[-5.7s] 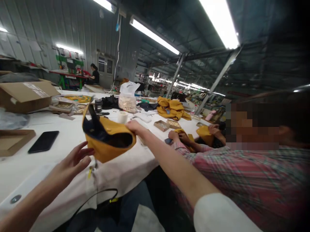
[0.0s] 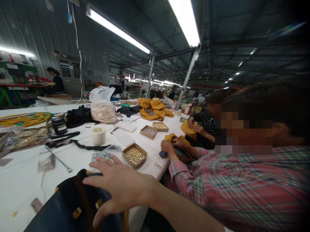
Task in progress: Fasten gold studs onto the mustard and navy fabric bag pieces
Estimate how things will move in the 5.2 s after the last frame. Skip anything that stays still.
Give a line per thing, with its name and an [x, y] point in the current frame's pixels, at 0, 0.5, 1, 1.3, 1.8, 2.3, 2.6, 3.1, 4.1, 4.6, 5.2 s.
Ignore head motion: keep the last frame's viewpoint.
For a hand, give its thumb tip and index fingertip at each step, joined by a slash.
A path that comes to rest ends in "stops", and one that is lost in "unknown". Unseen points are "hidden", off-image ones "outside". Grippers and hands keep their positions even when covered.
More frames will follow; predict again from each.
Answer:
mustard and navy fabric bag: [80, 206] [89, 199] [85, 208] [89, 230] outside outside outside [119, 225] [111, 199] [112, 203] [114, 210]
white rectangular stiffener card: [125, 137] [125, 137] [125, 137] [125, 137] [125, 137] [125, 137] [125, 137] [125, 137] [125, 137] [122, 136] [127, 117]
right hand: [91, 228]/[83, 184] outside outside/[93, 211] outside/[89, 200] outside/[94, 210] [99, 209]/[104, 208] [142, 178]/[143, 180] [152, 174]/[150, 174] [118, 135]/[123, 133] [118, 140]/[124, 135] [121, 120]/[128, 114]

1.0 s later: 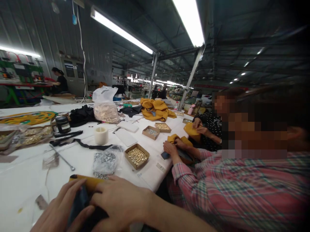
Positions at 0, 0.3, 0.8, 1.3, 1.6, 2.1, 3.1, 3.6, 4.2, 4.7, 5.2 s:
mustard and navy fabric bag: [90, 205] [94, 227] outside outside outside [124, 224] [114, 198] [116, 202] [118, 209] [122, 214] [117, 209]
white rectangular stiffener card: [126, 137] [126, 137] [126, 137] [126, 137] [126, 137] [126, 137] [126, 137] [125, 136] [130, 116] [103, 163] [122, 161]
left hand: [84, 206]/[84, 185] [81, 212]/[89, 191] [75, 210]/[88, 207] outside outside outside [130, 231]/[129, 208] unknown
right hand: outside/[97, 209] [96, 230]/[94, 198] outside/[98, 207] [103, 207]/[108, 207] [147, 178]/[147, 180] [156, 174]/[154, 175] [121, 134]/[126, 132] [121, 139]/[127, 135] [124, 120]/[131, 114] [84, 188]/[97, 156] [110, 173]/[118, 150]

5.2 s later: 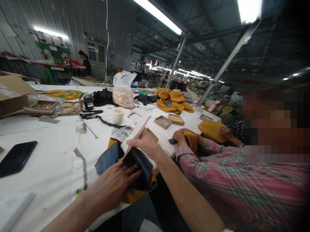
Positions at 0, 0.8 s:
mustard and navy fabric bag: [128, 169] [122, 163]
white rectangular stiffener card: [136, 137] [124, 166]
left hand: [130, 188]/[145, 172] [117, 192]/[116, 194]
right hand: [127, 143]/[133, 129] [138, 173]/[126, 160]

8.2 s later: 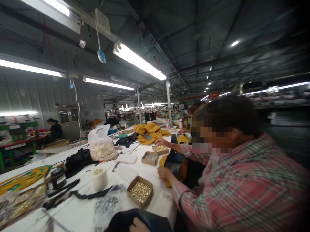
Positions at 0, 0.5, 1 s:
mustard and navy fabric bag: [138, 222] outside outside
right hand: [121, 231]/[124, 220] outside/[137, 203] [139, 215]/[137, 201]

